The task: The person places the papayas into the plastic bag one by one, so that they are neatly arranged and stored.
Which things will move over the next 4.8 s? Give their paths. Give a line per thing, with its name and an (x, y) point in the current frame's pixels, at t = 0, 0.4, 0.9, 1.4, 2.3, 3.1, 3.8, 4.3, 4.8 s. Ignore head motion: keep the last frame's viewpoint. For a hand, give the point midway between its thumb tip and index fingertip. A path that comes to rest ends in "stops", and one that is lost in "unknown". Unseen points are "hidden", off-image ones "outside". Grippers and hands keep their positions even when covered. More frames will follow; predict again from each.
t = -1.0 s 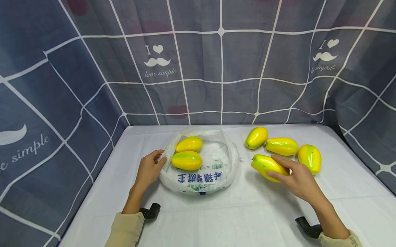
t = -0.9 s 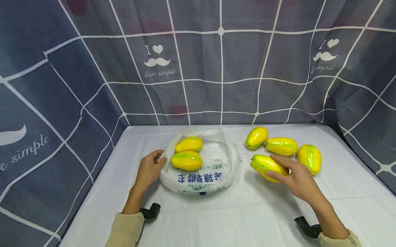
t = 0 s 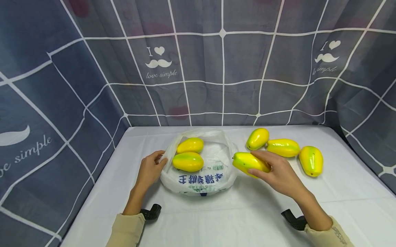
yellow-green papaya: (251, 165) (235, 162) (215, 167) (198, 171) (186, 175) stops
right hand: (250, 163) (233, 162) (212, 166) (196, 170) (183, 172) stops

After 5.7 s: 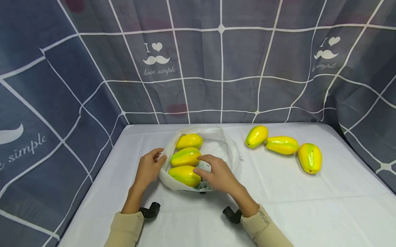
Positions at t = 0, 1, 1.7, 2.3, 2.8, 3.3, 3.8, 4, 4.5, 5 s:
yellow-green papaya: (257, 137) (257, 137) (257, 137) (256, 137) (256, 137) (252, 141) (252, 145) stops
right hand: (194, 165) (239, 149) (255, 141) (251, 132) (250, 134) (251, 136) (251, 138) (251, 137) (250, 139) (252, 141)

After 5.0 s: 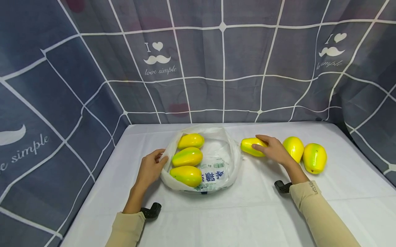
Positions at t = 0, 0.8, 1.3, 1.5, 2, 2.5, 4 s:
yellow-green papaya: (254, 147) (255, 148) (255, 147) (255, 148) (252, 142) (242, 137) (215, 141)
right hand: (254, 141) (254, 143) (256, 143) (255, 143) (254, 138) (243, 133) (212, 138)

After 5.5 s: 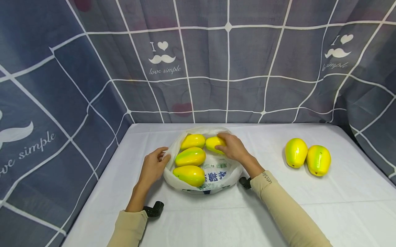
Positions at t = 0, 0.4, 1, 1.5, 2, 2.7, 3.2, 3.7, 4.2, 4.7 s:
right hand: (215, 141) (213, 139) (214, 140) (215, 141) (218, 141) (239, 145) (261, 147) (283, 147) (296, 145) (287, 147)

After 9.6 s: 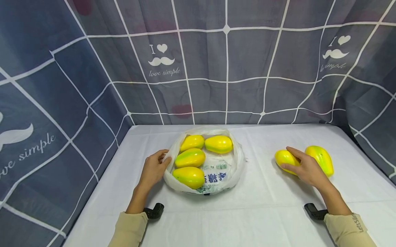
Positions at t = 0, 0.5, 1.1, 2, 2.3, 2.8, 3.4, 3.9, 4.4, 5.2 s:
yellow-green papaya: (288, 162) (287, 162) (277, 157) (237, 154) (229, 154) (219, 154) (215, 155) stops
right hand: (285, 157) (284, 157) (274, 155) (233, 152) (224, 152) (215, 153) (211, 154) stops

